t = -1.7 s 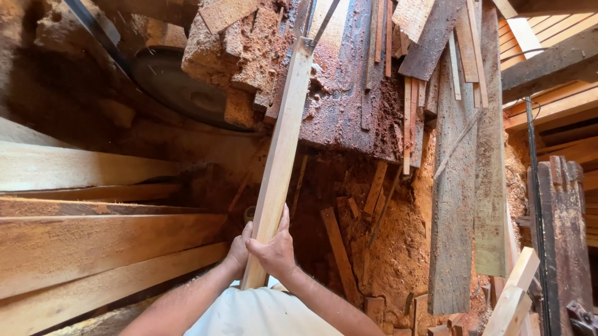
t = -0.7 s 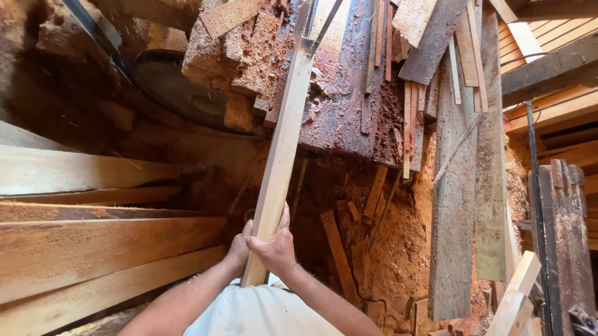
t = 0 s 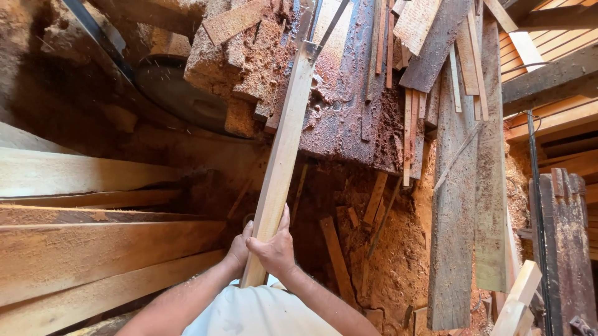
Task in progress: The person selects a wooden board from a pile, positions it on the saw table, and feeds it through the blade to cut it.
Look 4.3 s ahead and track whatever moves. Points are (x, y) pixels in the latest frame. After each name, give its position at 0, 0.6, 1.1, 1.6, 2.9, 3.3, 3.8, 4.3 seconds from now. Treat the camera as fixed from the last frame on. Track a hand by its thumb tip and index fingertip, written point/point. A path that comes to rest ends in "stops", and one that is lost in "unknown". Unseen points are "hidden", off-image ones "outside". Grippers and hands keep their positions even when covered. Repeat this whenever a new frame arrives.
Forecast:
thick pale wooden board: (283, 162) (285, 161) (284, 157) (284, 151) (285, 147) (285, 141) (285, 136) (286, 132)
left hand: (252, 221)/(268, 239) (254, 217)/(271, 236) (255, 213)/(271, 230) (252, 212)/(270, 227) (252, 217)/(264, 230) (252, 211)/(265, 228) (252, 206)/(266, 224) (253, 202)/(265, 216)
right hand: (250, 236)/(287, 203) (252, 231)/(289, 199) (252, 225)/(290, 194) (251, 224)/(289, 191) (253, 213)/(289, 182) (254, 206)/(289, 176) (254, 199)/(290, 171) (254, 195)/(291, 166)

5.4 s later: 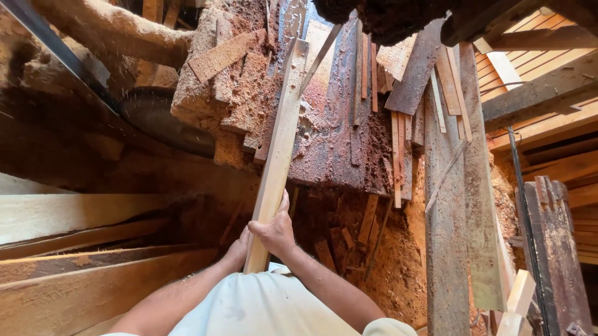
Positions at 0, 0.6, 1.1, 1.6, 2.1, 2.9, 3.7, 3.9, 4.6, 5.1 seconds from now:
thick pale wooden board: (279, 154) (280, 150) (282, 144) (283, 140) (284, 135) (283, 127) (279, 147) (277, 151) (278, 146) (279, 143)
left hand: (257, 220)/(267, 246) (258, 216)/(265, 234) (260, 208)/(267, 232) (263, 203)/(265, 230) (265, 195)/(266, 222) (256, 192)/(268, 213) (271, 245)/(253, 204) (270, 242)/(252, 203) (271, 237)/(254, 197) (274, 233)/(257, 193)
right hand: (247, 224)/(285, 186) (250, 216)/(287, 180) (251, 209)/(287, 174) (253, 202)/(289, 168) (255, 194)/(290, 162) (259, 185)/(293, 156) (255, 239)/(281, 201) (255, 239)/(280, 200) (255, 232)/(282, 193) (256, 229)/(283, 190)

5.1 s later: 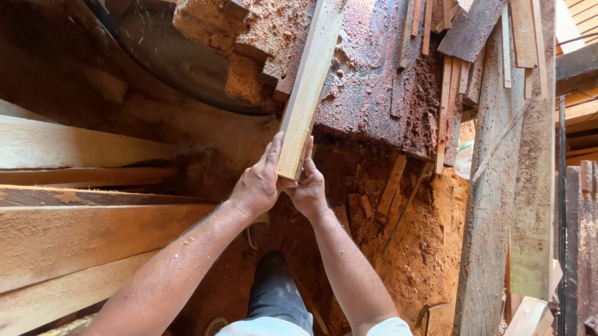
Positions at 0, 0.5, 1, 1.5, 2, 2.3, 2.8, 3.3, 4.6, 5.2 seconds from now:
thick pale wooden board: (313, 67) (313, 59) (314, 50) (315, 42) (318, 33) (319, 28) (320, 21) (322, 15) outside outside
right hand: (274, 179)/(311, 133) (273, 173)/(311, 128) (273, 167)/(308, 121) (275, 158)/(312, 113) (278, 150)/(311, 105) (279, 144)/(311, 101) (285, 137)/(314, 92) (287, 129)/(318, 87) (288, 112)/(310, 72) (290, 109)/(307, 75)

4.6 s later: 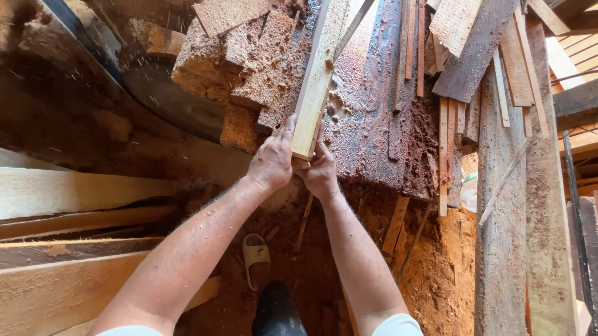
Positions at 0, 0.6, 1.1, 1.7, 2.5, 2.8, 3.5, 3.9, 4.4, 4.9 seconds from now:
thick pale wooden board: (321, 54) (324, 42) (329, 38) (332, 27) (333, 17) (334, 12) (337, 1) outside (332, 9) outside
left hand: (281, 155)/(290, 115) (280, 147)/(292, 107) (283, 140)/(297, 99) (288, 131)/(299, 90) (297, 120)/(303, 95) (298, 112)/(305, 88) (303, 97)/(309, 79) (298, 98)/(302, 65) (306, 93)/(299, 92) (312, 88)/(299, 89)
right hand: (286, 161)/(307, 123) (290, 155)/(306, 123) (296, 145)/(309, 120) (300, 132)/(308, 115) (307, 123)/(308, 102) (308, 117)/(307, 101) (315, 114)/(316, 98) (318, 107)/(324, 96) (355, 16)/(359, 16) (320, 15)/outside

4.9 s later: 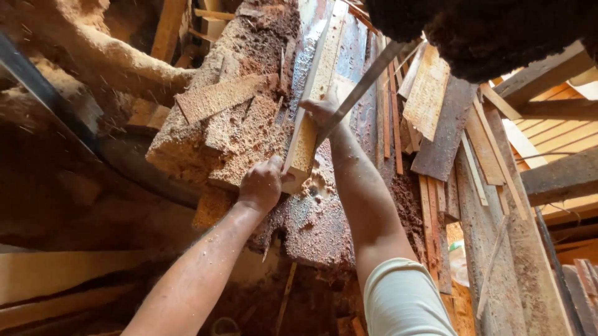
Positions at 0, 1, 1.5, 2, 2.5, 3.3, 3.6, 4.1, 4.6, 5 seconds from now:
thick pale wooden board: (318, 91) (318, 86) (318, 77) (324, 69) (373, 158) (433, 294) outside outside outside outside
thin pale wooden slat: hidden hidden hidden hidden hidden (374, 225) (374, 225) (407, 218) outside outside
left hand: (293, 173)/(279, 173) (289, 163)/(283, 166) (286, 152)/(281, 160) (279, 144)/(275, 152) (275, 160)/(267, 155) outside outside (359, 299)/(342, 296) outside outside
right hand: (301, 102)/(340, 82) (302, 102)/(324, 85) (312, 82)/(316, 82) (313, 104)/(323, 79) (391, 216)/(391, 208) outside outside outside outside outside

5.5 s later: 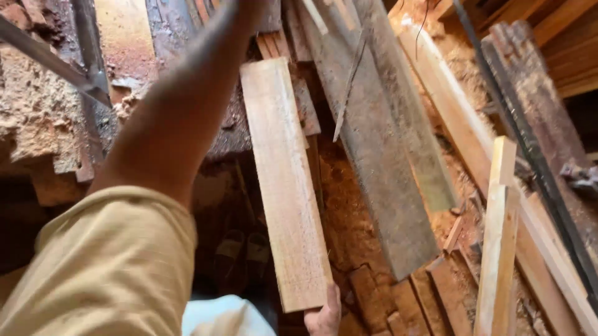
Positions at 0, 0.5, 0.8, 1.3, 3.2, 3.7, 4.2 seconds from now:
thick pale wooden board: (285, 182) (268, 174) (298, 195) outside hidden hidden hidden
smooth pinkish board with a dark knot: hidden (504, 332) (504, 332) (504, 332) (504, 332) (500, 335) outside
left hand: (296, 74)/(286, 65) (250, 178)/(258, 192) (283, 198)/(281, 204) outside unknown
right hand: (334, 281)/(324, 271) (309, 305)/(311, 293) outside/(339, 325) outside outside outside outside

